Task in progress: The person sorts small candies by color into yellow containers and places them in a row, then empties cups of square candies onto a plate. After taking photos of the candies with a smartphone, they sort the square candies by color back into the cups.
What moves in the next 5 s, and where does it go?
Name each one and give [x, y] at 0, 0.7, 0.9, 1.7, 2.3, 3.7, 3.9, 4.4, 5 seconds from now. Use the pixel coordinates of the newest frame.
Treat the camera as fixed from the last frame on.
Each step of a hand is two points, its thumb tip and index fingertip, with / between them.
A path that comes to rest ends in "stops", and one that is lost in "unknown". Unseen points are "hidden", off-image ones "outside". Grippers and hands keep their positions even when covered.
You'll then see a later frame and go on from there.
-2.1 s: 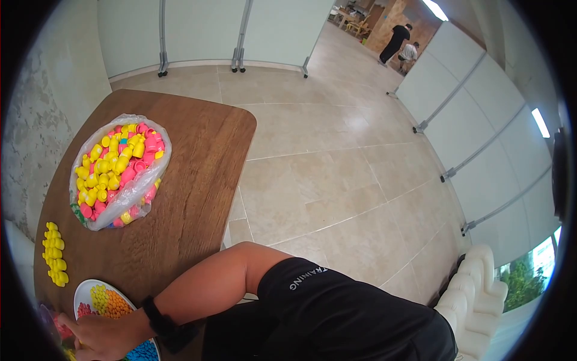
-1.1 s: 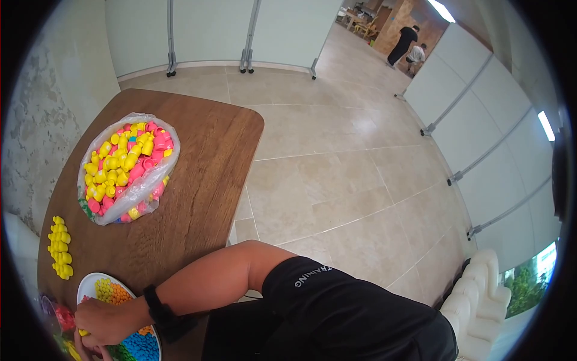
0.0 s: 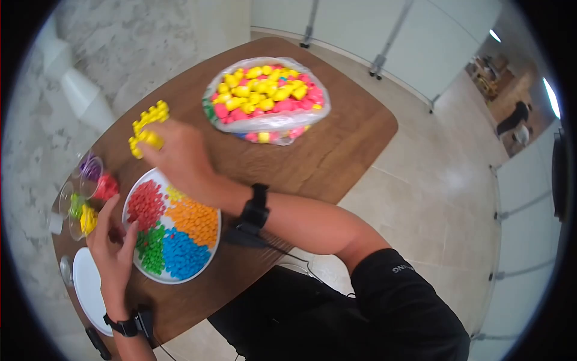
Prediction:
left hand: [132, 223]/[117, 194] [118, 219]/[113, 215] [123, 220]/[119, 217] [125, 221]/[122, 219] [121, 220]/[117, 217] [124, 222]/[118, 219] [126, 230]/[119, 224] [130, 235]/[129, 228] [131, 236]/[129, 232]
right hand: [141, 147]/[147, 131] [213, 84]/[224, 77] [159, 208]/[159, 204] [164, 228]/[166, 225] [149, 248]/[143, 243] [148, 244]/[147, 239] [140, 230]/[141, 225] [149, 210]/[149, 206] [153, 222]/[149, 221]

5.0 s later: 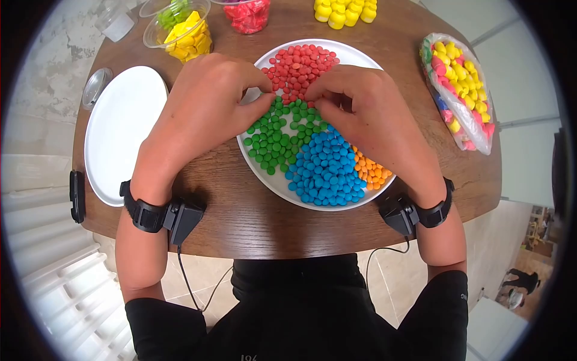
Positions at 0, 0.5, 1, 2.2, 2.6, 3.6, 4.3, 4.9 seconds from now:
left hand: [267, 95]/[265, 88] [267, 100]/[262, 92] [266, 100]/[272, 89] [257, 99]/[259, 85] [286, 122]/[303, 104] [265, 112]/[269, 94] [264, 109]/[242, 101] [268, 105]/[254, 92]
right hand: [325, 105]/[315, 98] [318, 113]/[306, 108] [312, 107]/[297, 105] [341, 101]/[333, 94] [339, 109]/[331, 107] [330, 118]/[325, 114] [336, 132]/[335, 126] [327, 179]/[319, 170]

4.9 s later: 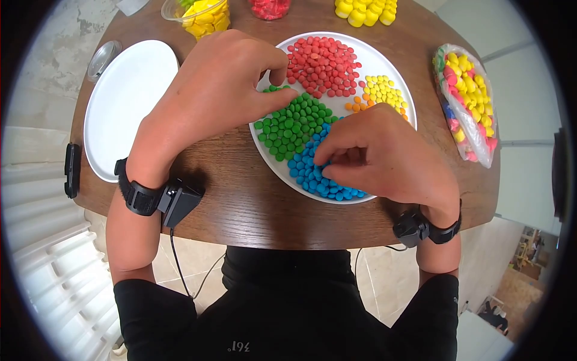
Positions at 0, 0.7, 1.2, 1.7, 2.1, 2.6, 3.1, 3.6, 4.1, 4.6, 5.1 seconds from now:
small yellow bottle-shaped container: hidden hidden [382, 20] [373, 18] [360, 27] [406, 47] [371, 64] [374, 75] [350, 60] [273, 73] [262, 104]
left hand: [284, 90]/[271, 76] [285, 80]/[265, 75] [285, 78]/[259, 77] [293, 77]/[286, 59] [305, 76]/[297, 63] [371, 86]/[359, 55] [347, 89]/[358, 62] [364, 96]/[368, 69] [345, 82]/[349, 56] [271, 95]/[275, 70] [251, 115]/[257, 93]
right hand: [336, 172]/[329, 162] [327, 166]/[324, 161] [384, 55]/[384, 53] [376, 11]/[380, 0] [350, 22]/[365, 22] [393, 50]/[397, 51] [356, 76]/[357, 58] [380, 53]/[367, 57] [394, 39]/[379, 47] [390, 43]/[383, 50] [391, 49]/[383, 52]

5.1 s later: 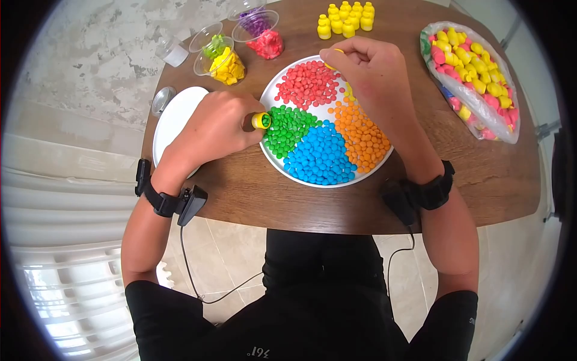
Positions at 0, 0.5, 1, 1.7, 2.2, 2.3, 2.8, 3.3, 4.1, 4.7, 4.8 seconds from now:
small yellow bottle-shaped container: [261, 121] [265, 120] [307, 80] [305, 88] [341, 52] [403, 26] [468, 44] hidden hidden hidden hidden
small yellow bottle-shaped container: [366, 23] [366, 23] [366, 23] [366, 23] [366, 23] [366, 23] [366, 23] [366, 24] [377, 14] [343, 53] [349, 65]
left hand: [255, 129]/[258, 114] [249, 122]/[258, 106] [311, 92]/[308, 81] [317, 101]/[307, 97] [320, 99]/[312, 52] [317, 94]/[302, 49] [280, 64]/[272, 50] [280, 68]/[274, 59] [334, 88]/[318, 76] [324, 98]/[310, 89] [329, 105]/[314, 94]
right hand: [326, 56]/[334, 59] [322, 60]/[330, 60] [311, 68]/[318, 76] [299, 79]/[317, 81] [328, 59]/[349, 47] [386, 28]/[406, 26] [458, 42]/[469, 30] [363, 17]/[363, 2] [348, 17]/[366, 21] [347, 52]/[345, 48] [349, 64]/[348, 52]

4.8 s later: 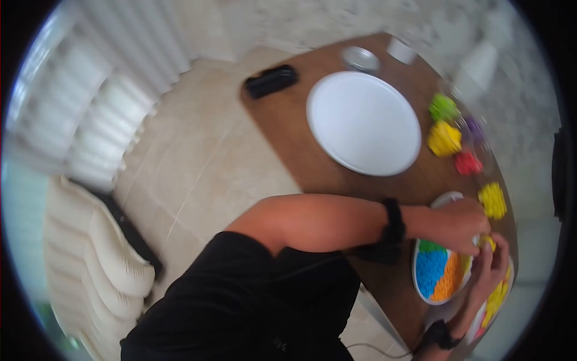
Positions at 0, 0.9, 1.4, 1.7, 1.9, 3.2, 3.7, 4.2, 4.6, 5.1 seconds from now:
small yellow bottle-shaped container: [487, 244] [473, 251] [472, 257] [472, 224] [453, 211] [469, 238] [471, 244] hidden hidden hidden
small yellow bottle-shaped container: [483, 201] [483, 201] [483, 201] [483, 201] [483, 201] [483, 201] [483, 201] [483, 201] [484, 208] [482, 237]
left hand: [471, 253]/[469, 237] [466, 263]/[469, 256] [465, 266]/[469, 258] [469, 239]/[478, 227] [452, 224]/[458, 214] [464, 244]/[469, 237] [466, 249]/[482, 240] [480, 222]/[497, 207] [479, 220]/[485, 204] [474, 250]/[483, 233]
right hand: [487, 243]/[491, 236] [478, 258]/[479, 252] [497, 255]/[486, 251] [502, 253]/[497, 249] [499, 251]/[497, 249] [479, 250]/[481, 247] [481, 249]/[481, 248] [514, 274]/[517, 276] [491, 215]/[495, 211] [496, 239]/[493, 244]

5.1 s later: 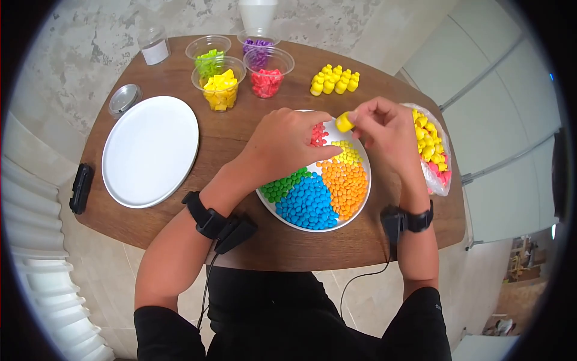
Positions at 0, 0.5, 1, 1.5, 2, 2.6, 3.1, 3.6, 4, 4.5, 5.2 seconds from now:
small yellow bottle-shaped container: [345, 122] [338, 144] [330, 137] [257, 160] [266, 168] [273, 159] [325, 143] [344, 137] [345, 144] [392, 118] [432, 137]
left hand: [333, 149]/[328, 125] [336, 159]/[336, 145] [335, 149]/[334, 132] [253, 170]/[256, 152] [258, 172]/[257, 155] [246, 153]/[261, 148] [313, 155]/[314, 145] [337, 148]/[328, 143] [325, 159]/[320, 144] [304, 154]/[277, 171] [312, 91]/[292, 117]
right hand: [351, 115]/[355, 121] [347, 136]/[346, 139] [368, 119]/[361, 124] [347, 134]/[346, 138] [339, 140]/[341, 142] [336, 144]/[339, 145] [342, 143]/[336, 143] [355, 137]/[350, 137] [348, 141]/[344, 138] [396, 109]/[396, 116] [432, 131]/[433, 141]

